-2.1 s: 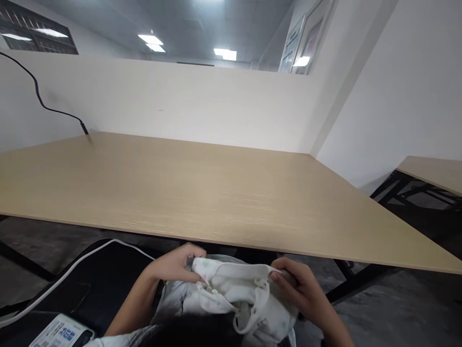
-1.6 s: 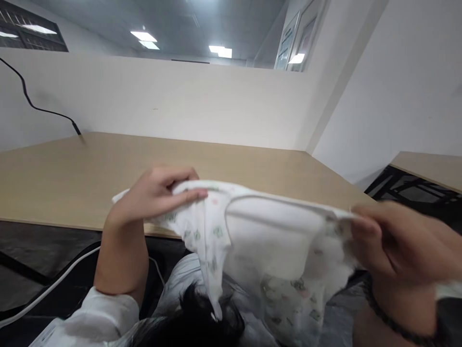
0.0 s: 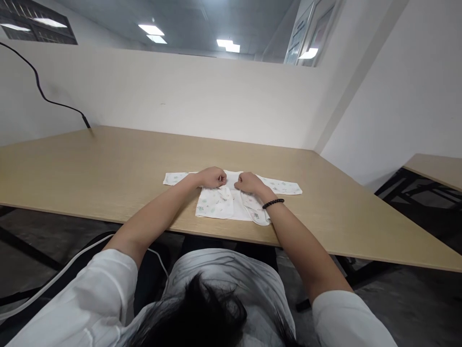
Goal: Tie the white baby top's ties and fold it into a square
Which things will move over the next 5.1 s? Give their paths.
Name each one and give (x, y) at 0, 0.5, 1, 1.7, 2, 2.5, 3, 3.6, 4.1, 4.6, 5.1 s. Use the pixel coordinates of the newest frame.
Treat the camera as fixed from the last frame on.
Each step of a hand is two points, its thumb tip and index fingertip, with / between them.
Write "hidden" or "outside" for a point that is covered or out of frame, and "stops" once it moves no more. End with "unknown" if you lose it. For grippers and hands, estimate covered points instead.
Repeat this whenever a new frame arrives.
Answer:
left hand: (220, 185)/(222, 187) (230, 176)/(231, 175) (228, 179)/(226, 180) (230, 181)/(231, 177) (230, 180)/(228, 177) (231, 180)/(230, 179) (229, 180)/(229, 178) (230, 181)/(230, 180) (228, 182)/(232, 183) (232, 185)/(228, 189) (231, 192)/(231, 193)
right hand: (239, 187)/(241, 189) (241, 176)/(242, 178) (239, 179)/(237, 180) (235, 180)/(235, 182) (235, 179)/(233, 181) (232, 182)/(234, 182) (233, 184)/(233, 183) (236, 184)/(240, 184) (237, 181)/(235, 183) (237, 190)/(245, 190) (236, 191)/(245, 191)

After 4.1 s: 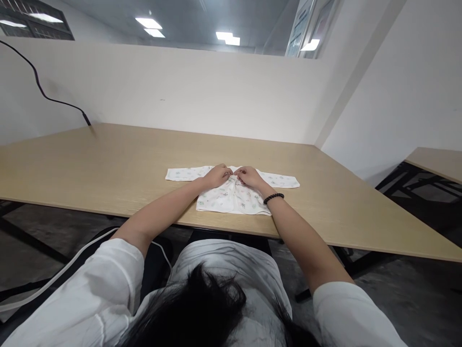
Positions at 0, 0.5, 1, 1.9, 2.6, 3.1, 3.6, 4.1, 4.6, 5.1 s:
left hand: (229, 176)/(233, 178) (233, 180)/(229, 183) (232, 186)/(232, 187) (233, 184)/(230, 186) (233, 185)/(236, 179) (230, 184)/(232, 184) (231, 197)/(229, 194) stops
right hand: (238, 176)/(235, 178) (238, 184)/(245, 184) (237, 185)/(245, 185) (234, 186)/(241, 185) (233, 185)/(239, 183) (234, 198)/(243, 194) (235, 200)/(239, 195) (237, 196)/(238, 195) (235, 196)/(238, 195) (231, 196)/(239, 193)

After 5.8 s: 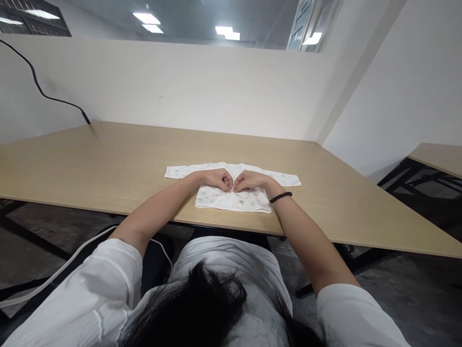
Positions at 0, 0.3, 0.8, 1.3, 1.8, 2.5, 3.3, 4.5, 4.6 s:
left hand: (230, 194)/(230, 192) (232, 194)/(228, 191) (231, 193)/(228, 192) (233, 190)/(234, 187) (224, 210)/(222, 204) (223, 211)/(229, 207) (239, 182)/(237, 168) (194, 170)/(189, 166) (191, 172)/(187, 168)
right hand: (234, 194)/(237, 192) (234, 193)/(241, 190) (235, 193)/(242, 189) (234, 197)/(246, 193) (234, 213)/(245, 206) (239, 207)/(240, 209) (240, 167)/(241, 163) (275, 174)/(277, 175) (277, 174)/(280, 175)

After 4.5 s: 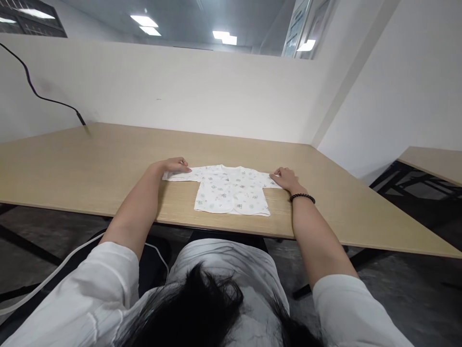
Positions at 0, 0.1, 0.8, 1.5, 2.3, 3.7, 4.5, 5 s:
white patterned baby top: (232, 190) (234, 189) (229, 185) (228, 184) (226, 165) (226, 178) (232, 180) (233, 181)
left hand: (191, 172)/(187, 168) (189, 174)/(184, 170) (191, 167)/(188, 166) (193, 160)/(190, 164) (182, 135)/(177, 139) (180, 170)/(175, 166) (227, 186)/(228, 175) (229, 188)/(230, 175)
right hand: (271, 176)/(274, 177) (273, 177)/(276, 177) (280, 174)/(276, 172) (273, 170)/(274, 169) (283, 150)/(280, 145) (279, 185)/(281, 177) (251, 173)/(258, 170) (250, 171)/(246, 162)

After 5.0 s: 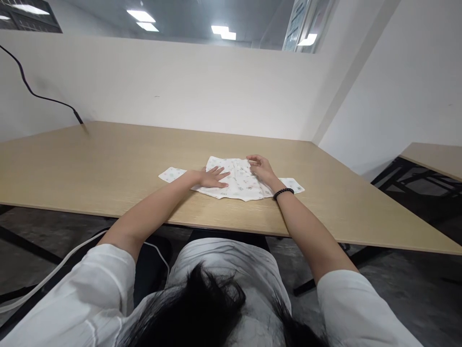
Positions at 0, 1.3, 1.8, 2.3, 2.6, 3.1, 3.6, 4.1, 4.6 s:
left hand: (230, 187)/(230, 173) (215, 168)/(212, 159) (173, 174)/(167, 173) (182, 157)/(179, 154) (188, 147)/(189, 141) (216, 153)/(219, 148) (219, 160)/(219, 158) (221, 177)/(219, 174) (233, 183)/(233, 173)
right hand: (250, 169)/(246, 160) (263, 169)/(267, 166) (286, 179)/(292, 177) (275, 156)/(279, 156) (246, 161)/(245, 159) (243, 164)/(241, 170) (234, 181)/(237, 175) (234, 178)/(236, 173) (228, 179)/(228, 171)

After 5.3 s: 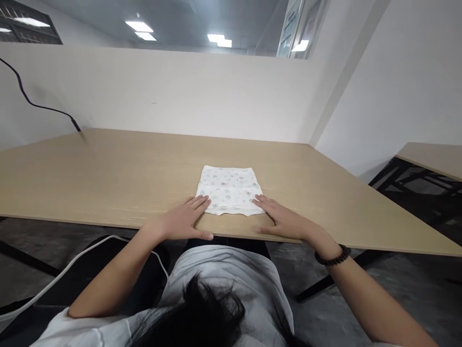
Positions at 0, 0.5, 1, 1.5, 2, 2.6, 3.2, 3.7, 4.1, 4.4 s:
white patterned baby top: (229, 190) (230, 213) (232, 187) (230, 190) stops
left hand: (210, 239)/(214, 202) (189, 228)/(203, 231) unknown
right hand: (258, 232)/(251, 201) (276, 239)/(262, 233) (259, 180)/(261, 186) (255, 185)/(259, 180) (239, 194)/(245, 183) (227, 186)/(233, 178) (247, 182)/(254, 177) (261, 182)/(260, 187) (260, 183)/(261, 189) (259, 185)/(261, 190)

